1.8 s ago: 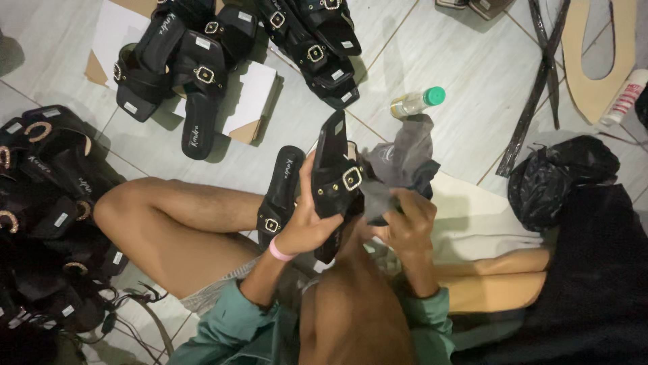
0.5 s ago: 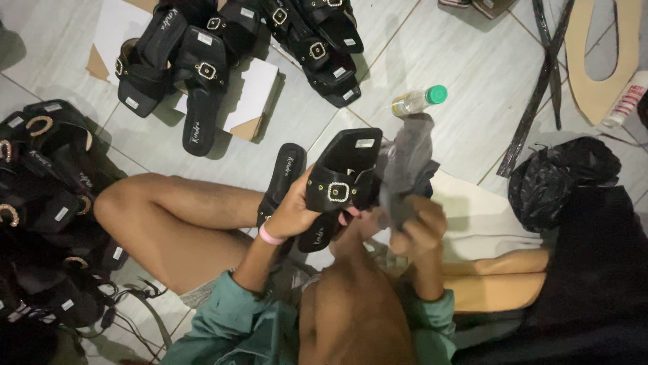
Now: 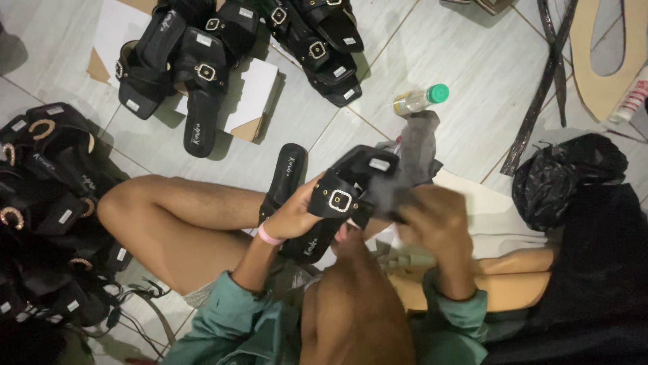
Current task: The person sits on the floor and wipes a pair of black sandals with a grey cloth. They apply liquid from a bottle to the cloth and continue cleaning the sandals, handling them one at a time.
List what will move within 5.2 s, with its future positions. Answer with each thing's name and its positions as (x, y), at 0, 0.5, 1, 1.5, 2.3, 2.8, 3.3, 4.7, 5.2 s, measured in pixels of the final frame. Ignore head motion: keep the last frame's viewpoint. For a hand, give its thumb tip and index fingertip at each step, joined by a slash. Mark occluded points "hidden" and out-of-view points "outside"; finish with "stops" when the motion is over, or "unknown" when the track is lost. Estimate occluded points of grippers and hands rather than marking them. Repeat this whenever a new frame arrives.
black sandal with square buckle: (337, 201) (336, 204) (332, 183) (334, 183) (325, 176) (327, 173) (308, 170) (323, 188) (315, 185)
grey cloth: (409, 168) (404, 154) (419, 180) (407, 167) (401, 167) stops
left hand: (338, 210)/(348, 180) (335, 211)/(353, 171) (331, 190)/(350, 177) (315, 168)/(348, 188) (314, 163)/(332, 189) (316, 160)/(330, 191) (291, 160)/(309, 163) (316, 198)/(312, 164) (303, 179)/(319, 164)
right hand: (394, 210)/(397, 199) (375, 193)/(373, 178) (451, 178)/(456, 174) (375, 195)/(379, 192) (367, 217)/(373, 204) (359, 215)/(357, 203) (365, 200)/(366, 185) (363, 219)/(378, 207) (356, 212)/(371, 187)

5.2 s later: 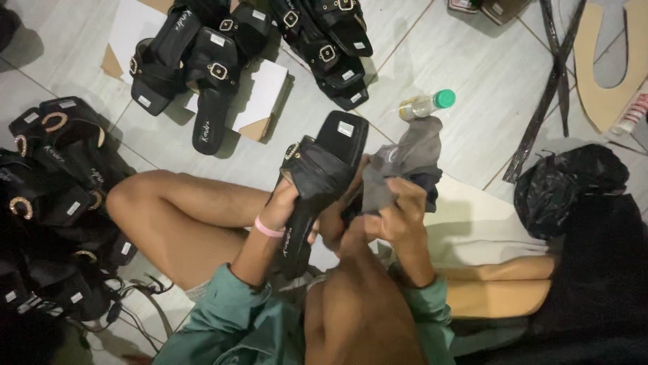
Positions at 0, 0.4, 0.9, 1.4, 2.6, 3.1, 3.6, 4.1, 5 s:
black sandal with square buckle: (319, 185) (323, 198) (339, 183) (341, 174) (344, 199) (347, 204) (343, 202) (346, 198) (347, 214)
left hand: (308, 178)/(323, 164) (309, 194)/(312, 160) (334, 187)/(334, 138) (329, 186)/(340, 142) (324, 198)/(348, 164) (332, 209)/(357, 165) (325, 202)/(350, 167) (334, 218)/(346, 170) (338, 233)/(352, 182)
right hand: (359, 213)/(375, 188) (385, 217)/(388, 208) (387, 203)/(392, 197) (377, 191)/(381, 179) (406, 201)/(405, 203) (396, 214)/(398, 196) (391, 216)/(401, 223) (385, 218)/(394, 228) (388, 222)/(402, 235)

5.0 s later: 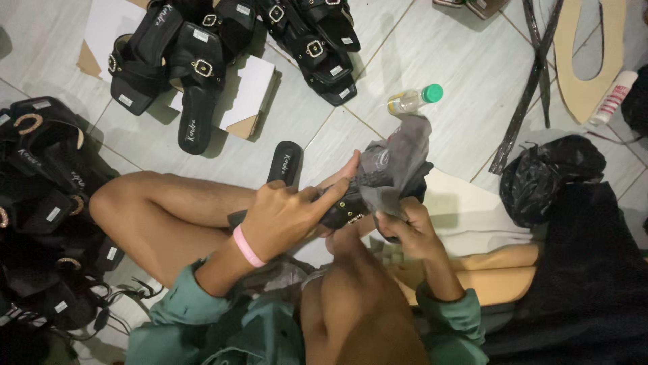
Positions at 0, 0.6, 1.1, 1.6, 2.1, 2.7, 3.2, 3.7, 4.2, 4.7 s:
black sandal with square buckle: (341, 209) (339, 214) (340, 212) (344, 213) (324, 188) (293, 123) (293, 121) (292, 125) (292, 128) (294, 133)
grey cloth: (395, 167) (392, 168) (397, 168) (399, 169) (387, 163) (406, 176) (410, 172) (379, 167) (383, 167) (392, 175)
left hand: (332, 229)/(345, 176) (325, 216)/(347, 174) (324, 220)/(344, 174) (332, 223)/(349, 175) (306, 202)/(310, 161) (274, 134)/(258, 100) (258, 126)/(260, 107) (272, 126)/(264, 113) (273, 130)/(267, 116) (280, 138)/(265, 118)
right hand: (380, 215)/(394, 228) (384, 228)/(399, 219) (391, 211)/(402, 214) (396, 207)/(406, 217) (389, 200)/(401, 190) (429, 213)/(433, 210) (457, 213)/(456, 195) (299, 153)/(293, 140) (288, 153)/(286, 135) (307, 172)/(306, 159)

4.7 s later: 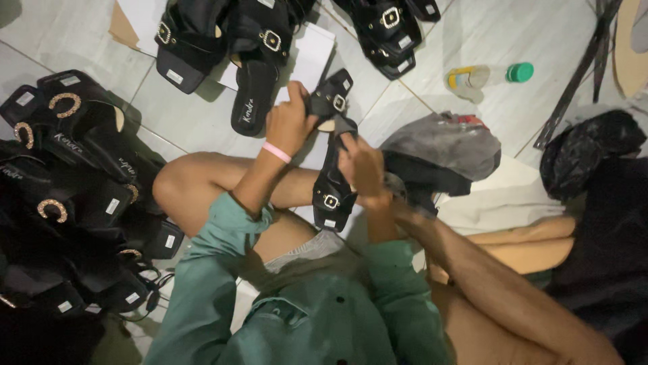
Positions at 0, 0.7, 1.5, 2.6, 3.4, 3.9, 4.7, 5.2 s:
black sandal with square buckle: (324, 103) (315, 100) (318, 104) (344, 114) (314, 85) stops
black sandal with square buckle: (335, 182) (335, 182) (335, 182) (335, 182) (350, 176) (361, 127) (358, 122) (361, 134)
grey cloth: (437, 157) (453, 162) (446, 154) (460, 170) (457, 145) (453, 137) (453, 137) (452, 144)
clear bottle with green cap: (489, 76) (489, 76) (489, 76) (489, 76) (489, 76) (498, 80) (506, 85) (478, 96)
left hand: (315, 112)/(300, 90) (304, 93)/(288, 66) (305, 96)/(292, 66) (353, 124)/(323, 92) (360, 166)/(345, 144) (353, 123)/(360, 104) (363, 169)/(345, 115) (365, 167)/(345, 115)
right hand: (343, 150)/(342, 135) (440, 156)/(442, 158) (364, 165)/(359, 152) (380, 234)/(382, 228) (500, 67)/(539, 69) (532, 80)/(549, 104) (530, 84)/(571, 108) (467, 141)/(466, 144)

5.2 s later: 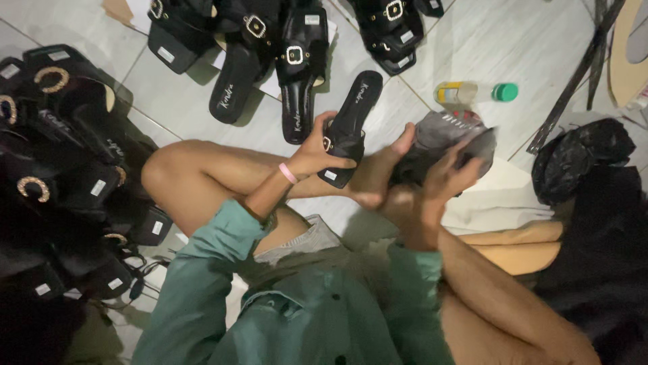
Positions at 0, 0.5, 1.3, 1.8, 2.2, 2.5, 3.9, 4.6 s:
left hand: (353, 165)/(336, 109) (348, 173)/(348, 119) (343, 169)/(342, 111) (338, 165)/(345, 111) (338, 150)/(343, 110) (326, 147)/(338, 120) (323, 149)/(326, 101) (335, 151)/(331, 108)
right hand: (461, 145)/(460, 148) (360, 186)/(361, 169) (377, 188)/(379, 172) (360, 194)/(364, 180) (350, 191)/(357, 177) (367, 182)/(368, 172) (357, 160)/(352, 150) (385, 161)/(383, 139)

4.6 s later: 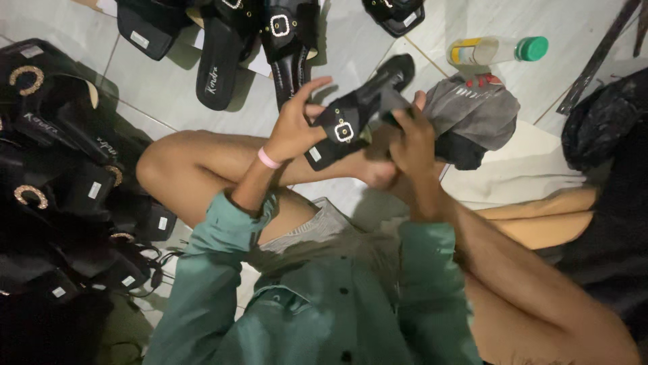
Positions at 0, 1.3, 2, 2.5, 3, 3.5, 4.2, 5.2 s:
black sandal with square buckle: (357, 112) (347, 105) (350, 101) (349, 104) (354, 103) (346, 93) (392, 96) (401, 119)
grey cloth: (471, 118) (460, 129) (457, 140) (451, 142) (454, 140) (451, 146) (449, 144) (448, 139)
left hand: (338, 128)/(330, 78) (322, 125)/(326, 80) (314, 119)/(319, 77) (317, 117)/(321, 79) (322, 118)/(325, 82) (320, 112)/(314, 73) (349, 145)/(363, 102) (359, 143)/(367, 125)
right hand: (396, 133)/(393, 108) (369, 189)/(368, 175) (368, 191)/(368, 179) (353, 195)/(351, 181) (355, 200)/(354, 182) (354, 188)/(357, 183) (349, 171)/(350, 166) (363, 159)/(366, 154)

